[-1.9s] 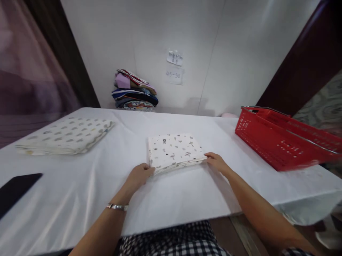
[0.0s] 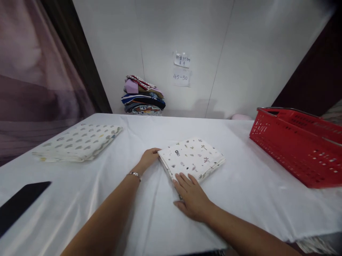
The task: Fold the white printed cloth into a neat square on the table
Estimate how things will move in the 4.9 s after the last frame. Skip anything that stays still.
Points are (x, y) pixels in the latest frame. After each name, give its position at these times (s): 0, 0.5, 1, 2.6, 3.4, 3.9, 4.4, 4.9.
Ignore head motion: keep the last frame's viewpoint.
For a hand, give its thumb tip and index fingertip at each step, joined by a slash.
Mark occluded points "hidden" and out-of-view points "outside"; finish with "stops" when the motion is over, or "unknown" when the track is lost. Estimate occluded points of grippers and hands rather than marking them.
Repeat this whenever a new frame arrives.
folded white cloth with small printed figures: (191, 160) (191, 161) (188, 162) (188, 151) (188, 155) stops
left hand: (160, 154)/(163, 151) (170, 153)/(166, 151) (169, 153)/(165, 153) (194, 183)/(198, 168) (184, 164)/(181, 155) (181, 165)/(180, 155) (173, 164)/(181, 159) (178, 159)/(170, 151)
right hand: (177, 204)/(173, 182) (184, 185)/(181, 166) unknown

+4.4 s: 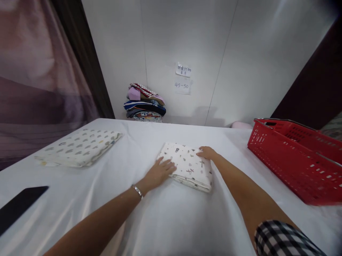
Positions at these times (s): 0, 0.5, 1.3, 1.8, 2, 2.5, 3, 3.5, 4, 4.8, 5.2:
left hand: (169, 173)/(176, 169) (173, 169)/(167, 160) (168, 166)/(163, 167) (169, 160)/(164, 163) (167, 161)/(164, 164) (166, 156)/(165, 162) unknown
right hand: (198, 154)/(199, 149) (203, 166)/(207, 168) (185, 178)/(186, 166) (177, 184)/(177, 171) (177, 184)/(176, 171) (177, 183)/(176, 172) (180, 173)/(179, 163) (184, 161)/(187, 154) (185, 160)/(187, 154) (168, 151)/(168, 146) unknown

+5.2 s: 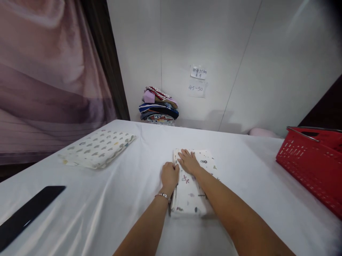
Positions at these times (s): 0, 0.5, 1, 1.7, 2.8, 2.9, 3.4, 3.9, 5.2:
left hand: (176, 164)/(176, 169) (177, 164)/(178, 173) (179, 192)/(180, 195) (176, 201)/(177, 206) (176, 210)/(176, 212) (177, 210)/(176, 212) (174, 211)/(176, 198) (172, 211)/(177, 197) (181, 189)/(185, 179)

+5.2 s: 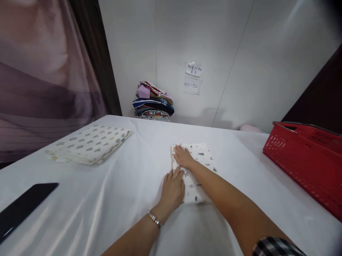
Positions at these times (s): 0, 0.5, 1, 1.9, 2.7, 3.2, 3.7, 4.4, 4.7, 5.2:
left hand: (181, 181)/(185, 171) (181, 180)/(185, 171) (181, 175)/(175, 167) (185, 182)/(182, 170) (186, 183)/(181, 171) (156, 177)/(157, 181) (159, 185)/(156, 182) (158, 181)/(157, 186) (160, 180)/(157, 187) (164, 176)/(160, 183)
right hand: (174, 154)/(173, 148) (199, 154)/(199, 146) unknown

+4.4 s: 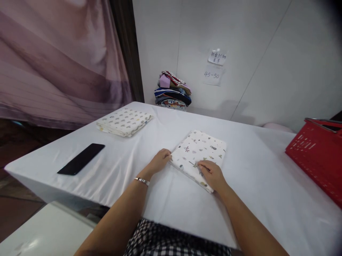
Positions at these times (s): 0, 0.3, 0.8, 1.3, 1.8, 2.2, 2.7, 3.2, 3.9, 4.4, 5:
left hand: (171, 156)/(170, 160) (172, 155)/(170, 160) (176, 152)/(172, 158) (179, 150)/(174, 155) (180, 147)/(174, 154) (181, 146)/(174, 151) (184, 144)/(176, 148) (185, 144)/(181, 142) (189, 149)/(187, 143) (189, 147)/(188, 142) (180, 146)/(176, 149)
right hand: (201, 166)/(196, 165) (201, 166)/(196, 165) (201, 166)/(195, 165) (200, 166)/(195, 165) (200, 166)/(195, 165) (200, 166)/(195, 166) (200, 166)/(195, 166) (200, 166)/(196, 166) (195, 172)/(191, 169) (195, 198)/(188, 188) (216, 149)/(224, 143)

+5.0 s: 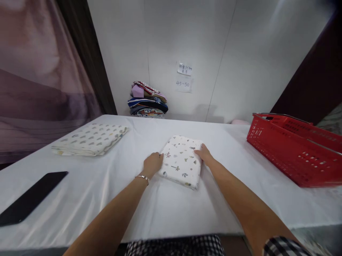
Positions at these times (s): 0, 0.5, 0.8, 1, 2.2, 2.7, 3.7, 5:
folded white cloth with small printed figures: (181, 160) (187, 152) (190, 153) (194, 151) (194, 150) stops
left hand: (162, 155)/(159, 158) (173, 158)/(172, 164) (175, 161)/(174, 167) (193, 172)/(191, 178) (178, 163)/(179, 162) (180, 160)/(180, 162) (178, 158)/(178, 162) (182, 163)/(186, 158)

